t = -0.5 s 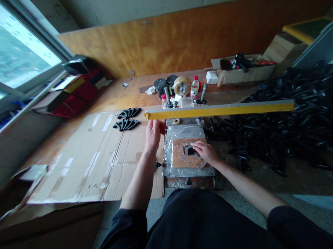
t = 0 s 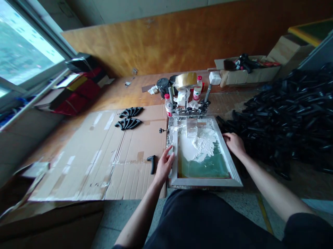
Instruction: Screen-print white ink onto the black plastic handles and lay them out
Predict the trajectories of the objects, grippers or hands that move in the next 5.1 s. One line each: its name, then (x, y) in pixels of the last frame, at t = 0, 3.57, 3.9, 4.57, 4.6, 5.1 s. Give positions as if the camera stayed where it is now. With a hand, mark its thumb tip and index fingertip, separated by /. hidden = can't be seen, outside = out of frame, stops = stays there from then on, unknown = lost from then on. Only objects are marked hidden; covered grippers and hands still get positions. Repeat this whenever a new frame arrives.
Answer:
aluminium screen-printing frame: (200, 151) (208, 141) (209, 143) (199, 149) stops
small ink-covered squeegee: (192, 128) (192, 128) (192, 128) (194, 154) (194, 156) (192, 151)
left hand: (174, 152)/(173, 147) (164, 136)/(173, 136) (165, 135)/(173, 137) (176, 154)/(174, 149) stops

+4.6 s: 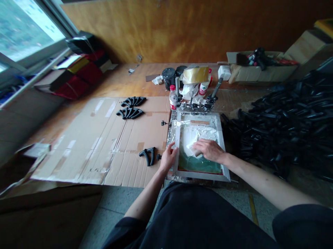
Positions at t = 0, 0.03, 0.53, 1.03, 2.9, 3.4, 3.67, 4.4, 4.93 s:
aluminium screen-printing frame: (200, 145) (200, 145) (201, 145) (230, 113) (203, 148) (200, 146) (200, 146) (225, 120) (222, 109)
small ink-covered squeegee: (197, 149) (197, 152) (195, 147) (202, 99) (202, 99) (197, 150) (197, 144) (206, 99) (206, 99)
left hand: (177, 148)/(175, 143) (177, 148)/(175, 143) (177, 148)/(175, 142) (165, 112)/(176, 111) (176, 146)/(175, 140) (178, 150)/(175, 144) (178, 149)/(176, 144) (167, 113)/(175, 113) (176, 152)/(181, 157)
right hand: (200, 148)/(195, 150) (201, 150)/(196, 152) (196, 147)/(191, 144) (216, 129)/(216, 131) (223, 130)/(221, 127) (200, 150)/(194, 151) (200, 149)/(194, 149) (227, 122)/(225, 125) (201, 151)/(197, 153)

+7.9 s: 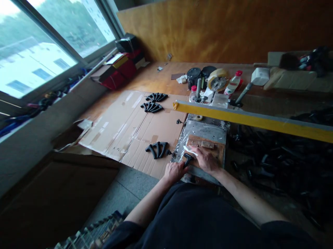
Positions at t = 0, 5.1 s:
aluminium screen-printing frame: (245, 118) (219, 151)
left hand: (188, 167)/(183, 167) (182, 133)/(188, 138)

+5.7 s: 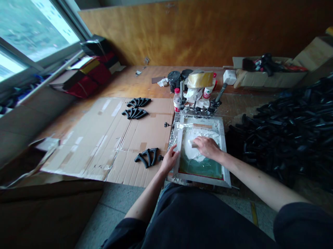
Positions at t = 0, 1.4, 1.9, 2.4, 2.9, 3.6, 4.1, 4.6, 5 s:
aluminium screen-printing frame: (201, 150) (239, 118) (234, 118) (234, 118) (209, 149) (200, 149) (201, 150) (237, 119) (206, 112)
small ink-covered squeegee: (195, 143) (198, 102) (198, 102) (198, 102) (198, 102) (199, 157) (198, 140) (200, 100) (200, 100)
black plastic handle: hidden (197, 147) (142, 163) (140, 166) stops
black plastic handle: hidden hidden (236, 142) (204, 147) hidden hidden hidden (198, 149) (183, 153)
left hand: (179, 151)/(177, 146) (171, 119)/(179, 117) (145, 162)/(151, 167) (155, 138)/(157, 143) (175, 139)/(179, 140) (179, 151)/(177, 146) (179, 150)/(177, 145) (171, 114)/(180, 113) (186, 153)/(194, 157)
right hand: (197, 145)/(196, 146) (203, 146)/(206, 146) (236, 144)/(230, 142) (211, 148)/(202, 143) (221, 135)/(221, 133) (204, 154)/(200, 157) (196, 144)/(191, 139) (219, 129)/(219, 131) (193, 153)/(194, 154)

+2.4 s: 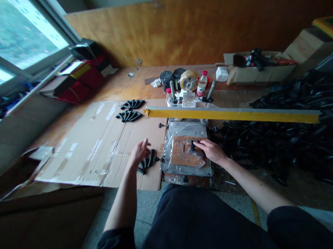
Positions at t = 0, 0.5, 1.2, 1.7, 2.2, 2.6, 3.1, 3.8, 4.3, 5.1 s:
aluminium screen-printing frame: (224, 114) (201, 148) (196, 148) (197, 149) (229, 115) (200, 111) stops
small ink-covered squeegee: (189, 100) (189, 100) (192, 156) (190, 139) (191, 99) stops
black plastic handle: (152, 156) (152, 156) (152, 156) (152, 156) (152, 156) (152, 156) (142, 156) (145, 154) (142, 153) (131, 135)
black plastic handle: (146, 160) (146, 160) (146, 160) (146, 160) (146, 160) (146, 160) (146, 160) (146, 160) (146, 160) (131, 134)
black plastic handle: (142, 163) (142, 163) (142, 163) (142, 163) (142, 163) (142, 163) (142, 163) (142, 163) (142, 163) (125, 132)
black plastic handle: (140, 170) (140, 170) (140, 170) (140, 170) (140, 170) (140, 170) (140, 170) (127, 159) (124, 155) (113, 131)
black plastic handle: (196, 146) hidden hidden hidden (188, 149) (174, 154) (121, 182) (108, 164) (107, 159) (101, 133)
left hand: (148, 140)/(151, 145) (166, 140)/(172, 140) (173, 152)/(172, 146) (173, 151)/(172, 146) (158, 115)/(169, 114) (178, 153)/(187, 156) (137, 175)/(141, 180) (131, 162)/(128, 171) (130, 160)/(126, 166) (132, 142)/(128, 136)
right hand: (205, 146)/(196, 142) (213, 133)/(213, 130) (198, 153)/(194, 156) (190, 144)/(184, 138) (212, 127)/(212, 128) (187, 152)/(188, 153) (145, 163)/(145, 161) (144, 160)/(147, 160) (142, 159)/(145, 157) (145, 162)/(140, 157)

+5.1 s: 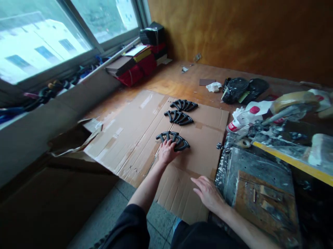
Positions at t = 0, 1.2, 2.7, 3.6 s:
aluminium screen-printing frame: (297, 160) (297, 160) (295, 213) hidden
small ink-covered squeegee: (322, 150) (322, 150) (322, 150) (310, 229)
black plastic handle: (184, 145) (190, 142) stops
black plastic handle: (179, 142) (185, 140) stops
black plastic handle: (174, 138) (182, 139) stops
black plastic handle: (168, 136) (179, 138) stops
black plastic handle: (161, 138) (175, 140) stops
left hand: (180, 152)/(176, 144) (196, 209)/(192, 195) (299, 213)/(283, 202) unknown
right hand: (197, 189)/(190, 180) outside unknown

